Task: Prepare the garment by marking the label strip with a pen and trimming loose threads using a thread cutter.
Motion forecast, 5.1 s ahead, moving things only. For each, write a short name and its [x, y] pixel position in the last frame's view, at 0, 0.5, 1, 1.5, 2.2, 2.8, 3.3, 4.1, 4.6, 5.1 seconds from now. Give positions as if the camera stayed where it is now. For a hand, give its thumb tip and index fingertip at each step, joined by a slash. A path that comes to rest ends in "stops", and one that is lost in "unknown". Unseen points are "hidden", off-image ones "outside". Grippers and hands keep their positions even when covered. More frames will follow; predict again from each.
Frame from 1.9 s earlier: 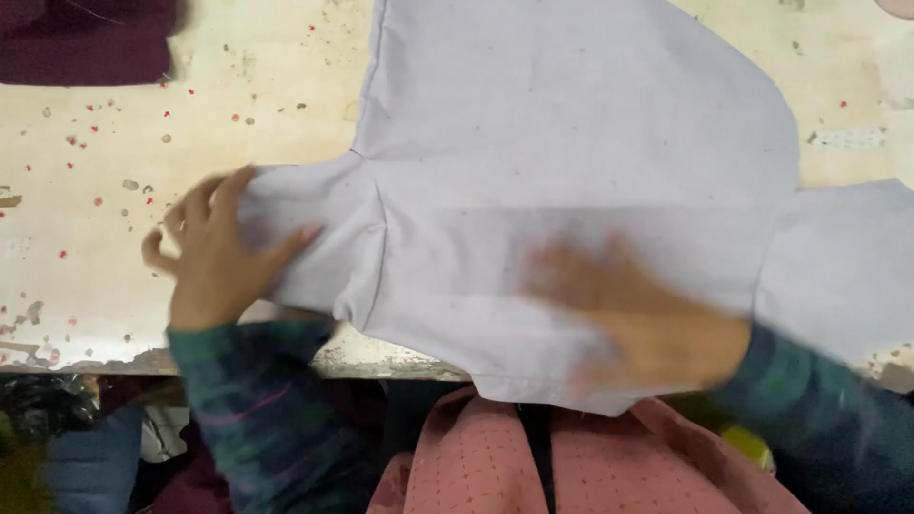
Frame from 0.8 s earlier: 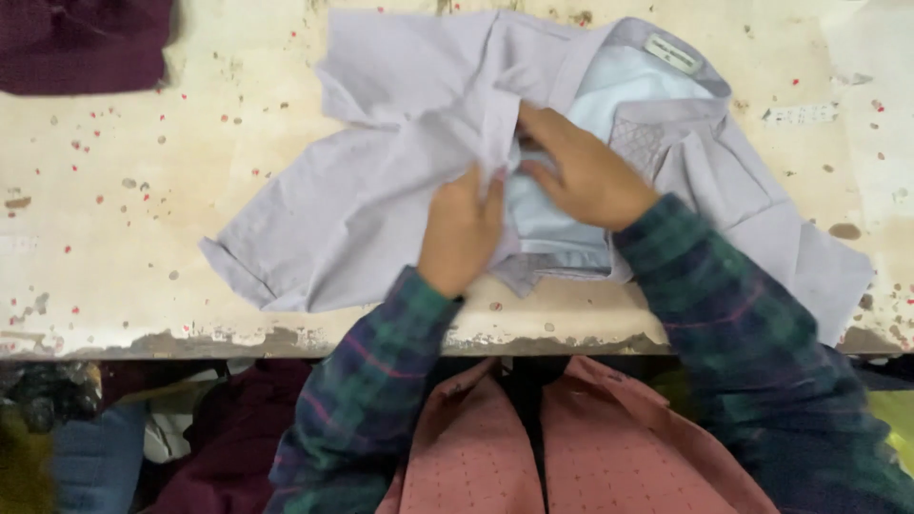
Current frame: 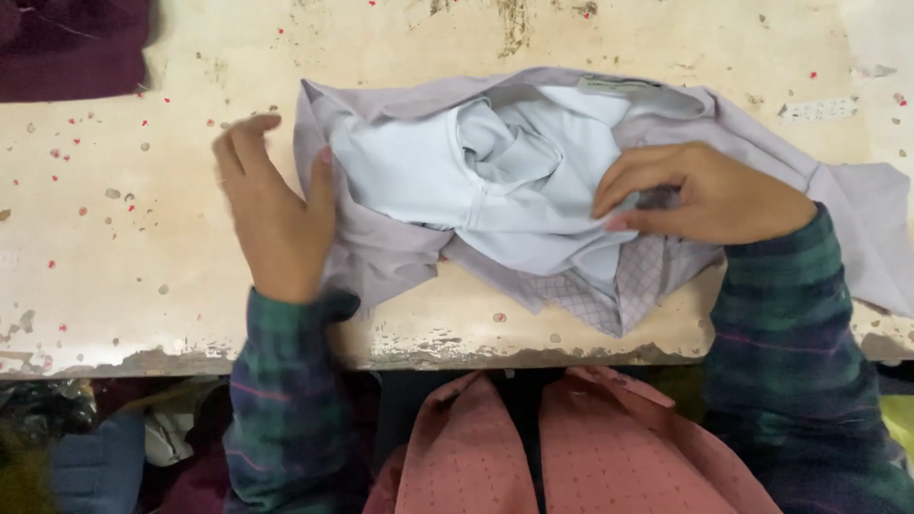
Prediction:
lavender garment with pale blue lining: [557, 193] [569, 191] [560, 186] [566, 181] [549, 118] [576, 224] [572, 209] [552, 155] [546, 150] [546, 150]
roll of masking tape with red core: hidden hidden hidden hidden hidden hidden hidden [594, 66] [562, 138] [547, 152]
left hand: [325, 149]/[287, 125] [492, 198]/[484, 190] [476, 184]/[488, 186] [361, 97]/[308, 46] [191, 145]/[168, 154] [430, 318]/[438, 306] [355, 175]/[361, 146] [623, 235]/[605, 174] [564, 201]/[572, 151] [571, 211]/[571, 178]
right hand: [619, 217]/[596, 211] [532, 181]/[534, 187] [548, 166]/[551, 193] [615, 106]/[649, 30] [798, 280]/[780, 201] [766, 339]/[728, 317] [903, 37]/outside [617, 112]/[644, 38] [567, 168]/[574, 122] [588, 159]/[586, 143]

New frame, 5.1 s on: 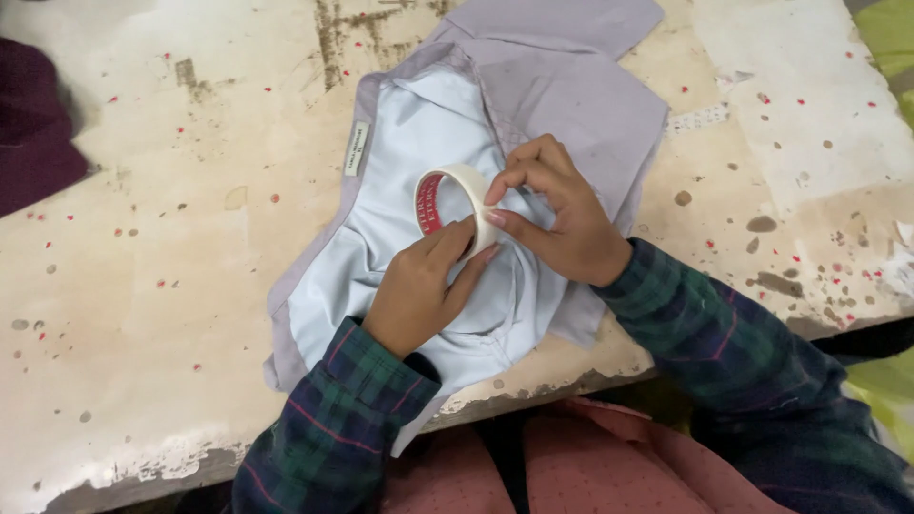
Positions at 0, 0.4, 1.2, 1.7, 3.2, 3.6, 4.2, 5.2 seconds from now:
roll of masking tape with red core: [454, 210] [468, 221] [503, 244] [504, 236] [483, 242] [486, 250] [494, 260] [501, 268]
small strip of masking tape: hidden [502, 201] [526, 199] [505, 169] [495, 179] [507, 190] [513, 203] [517, 202]
green thread cutter: hidden hidden hidden hidden [887, 351] [788, 234] [579, 226] [560, 246]
left hand: [490, 256]/[484, 226] [484, 251]/[452, 198] [527, 249]/[524, 189] [513, 228]/[497, 156] [507, 258]/[502, 168] [515, 268]/[519, 179] [513, 278]/[524, 193] [517, 287]/[526, 193]
right hand: [489, 211]/[484, 198] [511, 188]/[514, 185] [605, 203]/[581, 198] [806, 321]/[803, 331] [891, 360]/[862, 347] [841, 282]/[824, 246] [592, 230]/[573, 225] [554, 240]/[562, 241]

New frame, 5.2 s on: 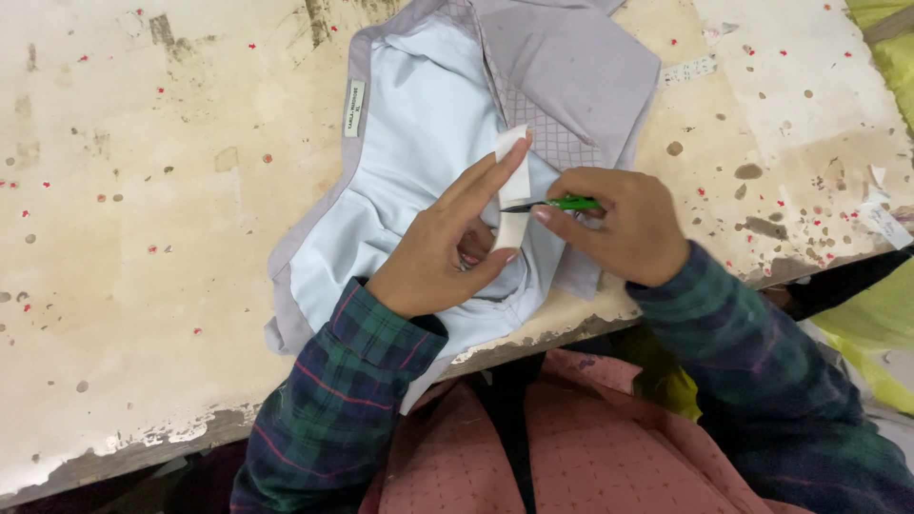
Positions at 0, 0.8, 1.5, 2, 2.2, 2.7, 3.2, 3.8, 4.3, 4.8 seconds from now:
roll of masking tape with red core: [496, 236] [537, 250] [832, 143] stops
small strip of masking tape: [513, 161] [545, 203] [542, 191] [463, 105] [450, 117] [448, 134] [450, 138] stops
green thread cutter: [557, 206] [772, 186] stops
red pen: hidden hidden hidden hidden hidden hidden hidden outside outside [485, 61]
left hand: [512, 253]/[520, 153] [551, 272]/[560, 190] [533, 241]/[558, 180] [473, 218]/[487, 200] [472, 219]/[470, 162] [485, 225]/[457, 160] [483, 222]/[467, 161] [492, 222]/[477, 155] [483, 227]/[454, 160] [483, 226]/[454, 165]
right hand: [547, 205]/[554, 208] [578, 239]/[562, 232] [628, 161]/[616, 133] [455, 74]/[448, 76] [443, 86]/[441, 83] [441, 127]/[446, 122] [440, 108]/[458, 88] outside outside [407, 123]/[448, 121]

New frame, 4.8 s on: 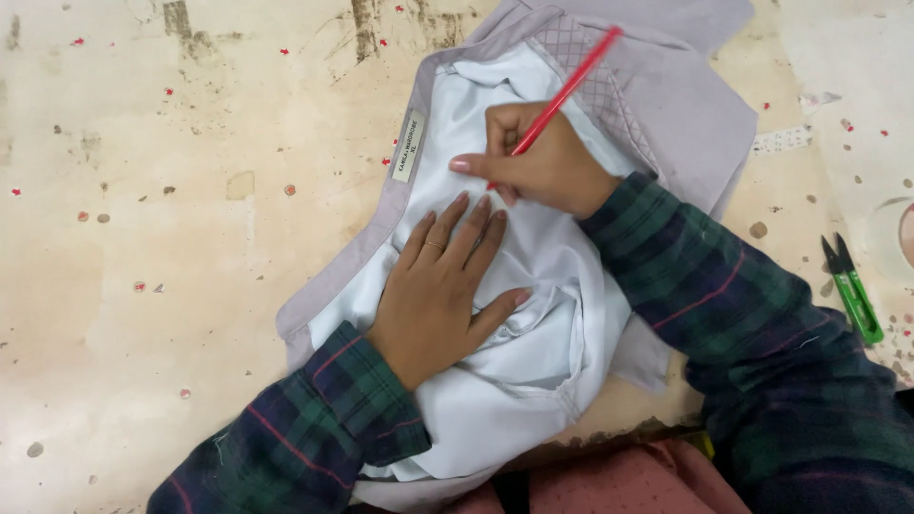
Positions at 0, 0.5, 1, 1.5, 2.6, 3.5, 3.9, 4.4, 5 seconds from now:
red pen: [554, 109] [541, 126] [538, 134] [536, 135] [549, 120] [550, 131] stops
right hand: [455, 163]/[502, 167] [464, 180]/[515, 192] [469, 176]/[520, 190] [468, 174]/[517, 188] [478, 172]/[527, 184] [478, 171]/[527, 183] [478, 169]/[528, 183] stops

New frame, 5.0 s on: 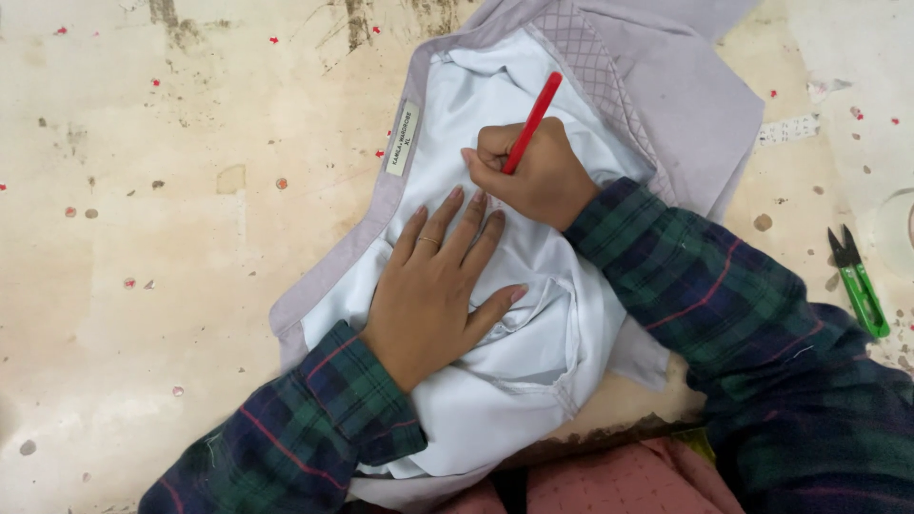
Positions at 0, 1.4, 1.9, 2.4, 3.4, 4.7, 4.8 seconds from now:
lavender garment with pale blue lining: [521, 236] [521, 236] [521, 236] [501, 233] [503, 229] [507, 237] [505, 236]
small strip of masking tape: hidden [492, 174] [492, 174] [473, 187] [473, 178] hidden hidden
red pen: [531, 124] hidden hidden [799, 67] stops
left hand: [526, 287]/[500, 215] [525, 287]/[501, 214] [518, 275]/[500, 207] [352, 136]/[360, 128] [403, 177]/[420, 162] [400, 170]/[410, 151] [400, 171]/[407, 148]

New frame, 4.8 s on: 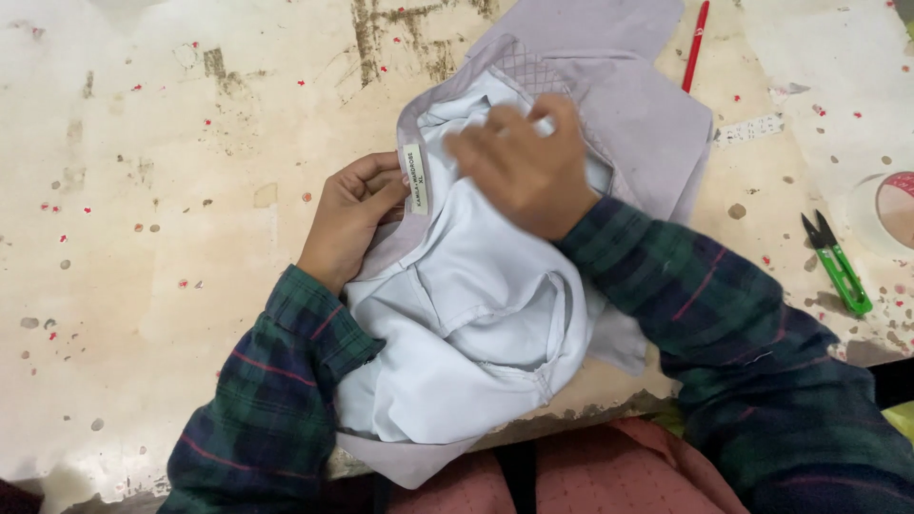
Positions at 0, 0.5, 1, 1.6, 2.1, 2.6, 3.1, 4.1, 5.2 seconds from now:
lavender garment with pale blue lining: [507, 240] [506, 245] [506, 242] [505, 243] [505, 244] [505, 244] [506, 245] [516, 243] [492, 253]
small strip of masking tape: hidden hidden hidden [409, 172] [417, 188] [413, 184] [411, 180] [416, 163] [372, 164]
red pen: [695, 47] [695, 47] [695, 47] [695, 47] [695, 47] [695, 47] [695, 47] outside [881, 176]
left hand: [409, 182]/[414, 163] [414, 184]/[421, 164] [394, 161]/[418, 155] [427, 186]/[423, 157] [425, 200]/[435, 182] [426, 207]/[437, 206] [413, 179]/[422, 213] [409, 170]/[371, 103] [362, 148]/[345, 186]
right hand: [472, 142]/[459, 142] [436, 180]/[430, 170] [440, 180]/[431, 173] [433, 169]/[427, 148] [439, 185]/[435, 189] [417, 183]/[435, 162] [416, 202]/[424, 146] outside [523, 121]/[514, 125]

